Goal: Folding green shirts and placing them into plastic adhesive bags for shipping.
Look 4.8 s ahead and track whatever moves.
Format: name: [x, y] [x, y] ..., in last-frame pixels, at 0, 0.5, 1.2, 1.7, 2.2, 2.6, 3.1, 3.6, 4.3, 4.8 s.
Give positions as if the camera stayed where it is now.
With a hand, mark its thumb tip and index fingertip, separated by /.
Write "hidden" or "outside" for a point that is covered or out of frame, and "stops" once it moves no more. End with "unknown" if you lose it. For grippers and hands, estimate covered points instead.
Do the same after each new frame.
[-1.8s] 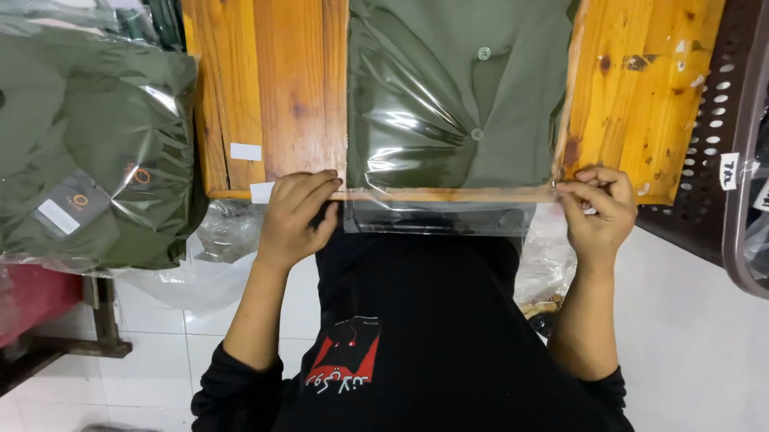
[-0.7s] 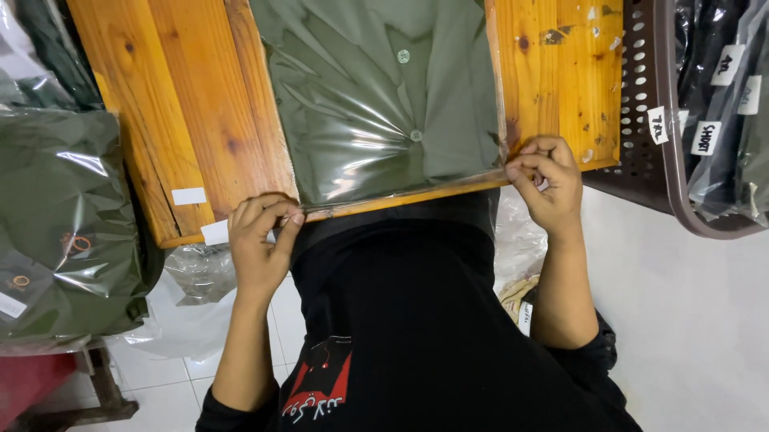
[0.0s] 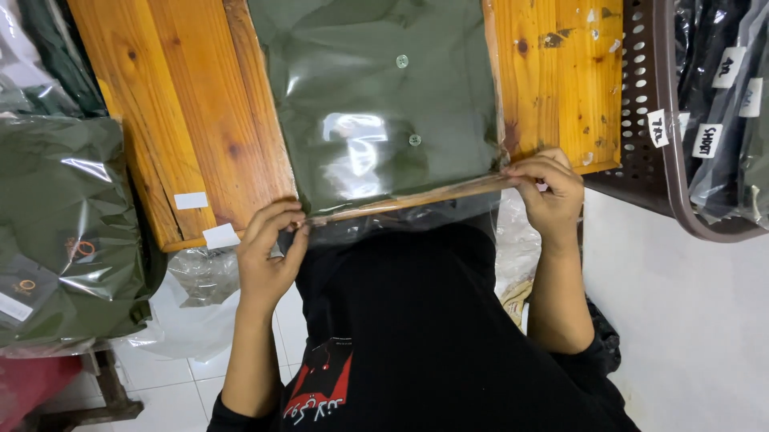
left hand: [306, 223]/[306, 215] [305, 225]/[310, 226] [305, 213]/[303, 210] [311, 220]/[300, 201] [301, 203]/[304, 198] [294, 191]/[298, 191] [293, 186]/[298, 192] [300, 187]/[293, 191] [297, 188]/[290, 184] [294, 187]/[288, 184]
right hand: [500, 172]/[504, 172] [500, 180]/[505, 180] [502, 173]/[505, 165] [499, 173]/[503, 169] [506, 157]/[505, 157] [507, 154]/[507, 157] [506, 152]/[508, 158] [506, 153]/[510, 155] [501, 150]/[511, 143] [504, 155]/[508, 150]

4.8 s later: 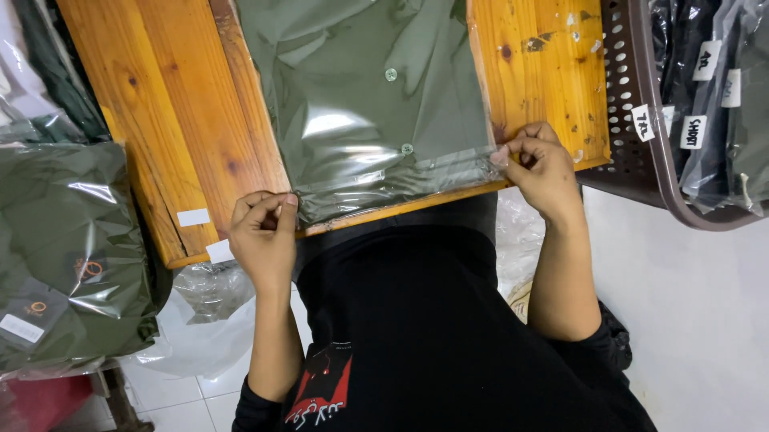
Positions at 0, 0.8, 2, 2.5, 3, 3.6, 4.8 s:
green shirt in clear plastic bag: [370, 90] [371, 89] [373, 95] [378, 136] [384, 171] [368, 127] [373, 90]
left hand: [292, 198]/[286, 196] [349, 217]/[319, 179] [302, 185]/[267, 153] [320, 212]/[333, 196] [249, 180]/[207, 171] [361, 113]/[326, 57] [371, 83]/[331, 21]
right hand: [495, 157]/[499, 152] [442, 213]/[466, 149] [370, 230]/[369, 185] [421, 281]/[398, 220] [536, 161]/[542, 114] [387, 140]/[405, 65] [393, 80]/[399, 20]

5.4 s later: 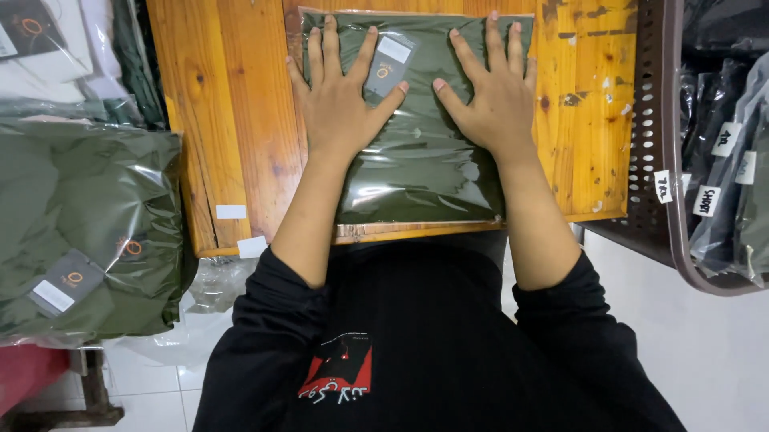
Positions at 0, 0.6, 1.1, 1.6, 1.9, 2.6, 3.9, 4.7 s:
strip of white labels: [252, 252] [252, 252] [252, 252] [252, 252] [262, 264] [238, 275] [235, 274] [269, 274]
left hand: [405, 84]/[373, 28] [388, 168]/[355, 115] [386, 175]/[361, 125] [252, 275]/[233, 268] [286, 268]/[281, 265] [275, 272]/[268, 267] [260, 277]/[262, 274] [271, 276]/[268, 270]
right hand: [439, 85]/[454, 34] [451, 182]/[465, 137] [457, 182]/[472, 138] [474, 185]/[482, 162] [442, 212]/[446, 195] [251, 284]/[246, 276] [256, 272]/[257, 272] [349, 238]/[348, 240]

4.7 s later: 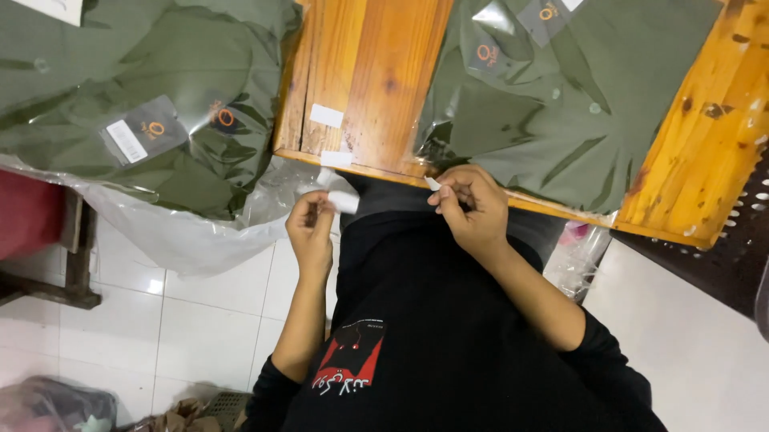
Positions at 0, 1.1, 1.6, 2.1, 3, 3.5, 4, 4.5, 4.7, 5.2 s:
strip of white labels: [341, 198] [339, 198] [336, 201] [463, 229] [562, 234] [549, 225] [549, 224] [548, 230] stops
white sticker label: [433, 184] hidden [382, 173] [540, 227] [551, 235] [598, 181] [591, 172] [600, 173] stops
left hand: [330, 203]/[330, 196] [320, 181]/[321, 177] [320, 181]/[319, 178] [470, 225]/[482, 206] [575, 244]/[581, 225] [566, 230]/[571, 181] [563, 231]/[572, 184] [556, 237]/[565, 191] stops
right hand: [445, 183]/[443, 185] [365, 190]/[365, 192] [399, 172]/[394, 175] [564, 230]/[554, 239] [592, 225]/[598, 225] [612, 194]/[633, 178] [603, 188]/[625, 162] [569, 221]/[640, 168] [557, 233]/[601, 185] [597, 214]/[627, 158]

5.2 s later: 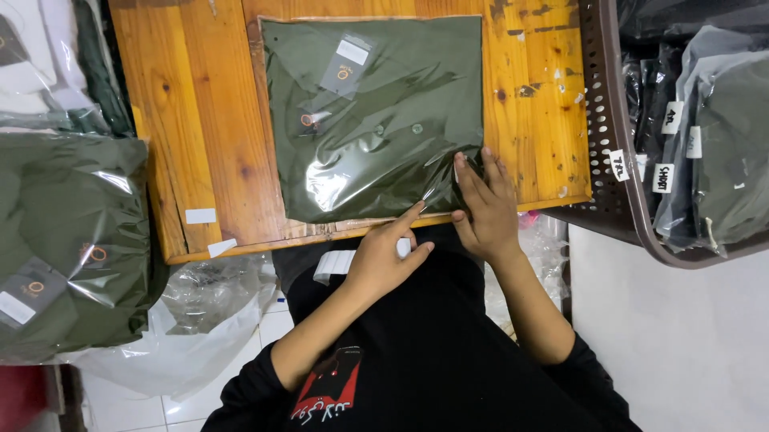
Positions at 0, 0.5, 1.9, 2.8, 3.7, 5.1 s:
strip of white labels: [402, 247] [401, 248] [270, 266] [229, 265] [227, 264] [221, 248]
white sticker label: [222, 247] [222, 247] [222, 247] [208, 223] [211, 243] [225, 231]
left hand: [429, 248]/[422, 204] [427, 248]/[422, 205] [264, 260]/[267, 256] [219, 261]/[207, 252] [220, 247]/[209, 243] [328, 230]/[291, 190]
right hand: [448, 216]/[454, 161] [478, 227]/[470, 189] [266, 234]/[259, 228] [202, 218]/[202, 218] [226, 234]/[216, 238] [460, 219]/[486, 169]

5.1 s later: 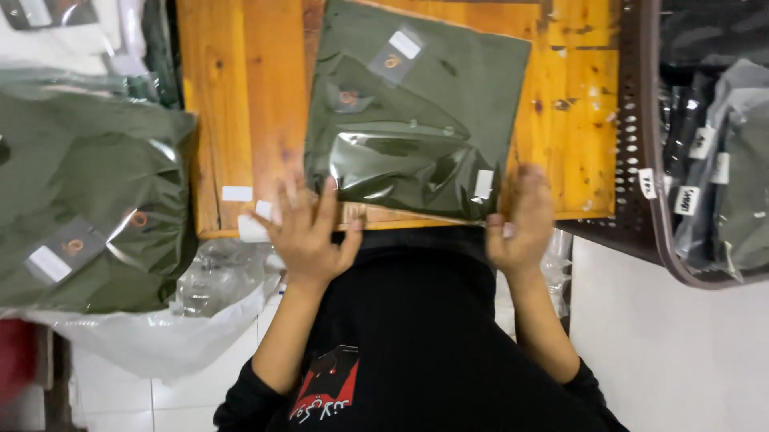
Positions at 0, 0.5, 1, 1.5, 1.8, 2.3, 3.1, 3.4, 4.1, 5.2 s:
green shirt in clear plastic bag: [415, 116] [419, 129] [417, 134] [420, 152] [416, 168] [237, 182] [87, 182] [69, 186] stops
white sticker label: [483, 184] [455, 220] [450, 225] [478, 233] [475, 241] [327, 265] [143, 253] [114, 261] stops
left hand: [361, 220]/[332, 177] [394, 189]/[385, 134] [314, 143]/[293, 120] [330, 172]/[312, 168] [330, 177]/[339, 166] [81, 196]/[76, 163] outside [46, 218]/outside [327, 191]/[293, 139] [380, 160]/[359, 116]
right hand: [492, 220]/[523, 174] [460, 269]/[460, 233] [493, 175]/[531, 145] [505, 173]/[521, 161] [499, 176]/[513, 156] [355, 198]/[382, 137] [142, 235]/[106, 196] [219, 238]/[199, 181] [426, 230]/[432, 176] [476, 168]/[492, 123]

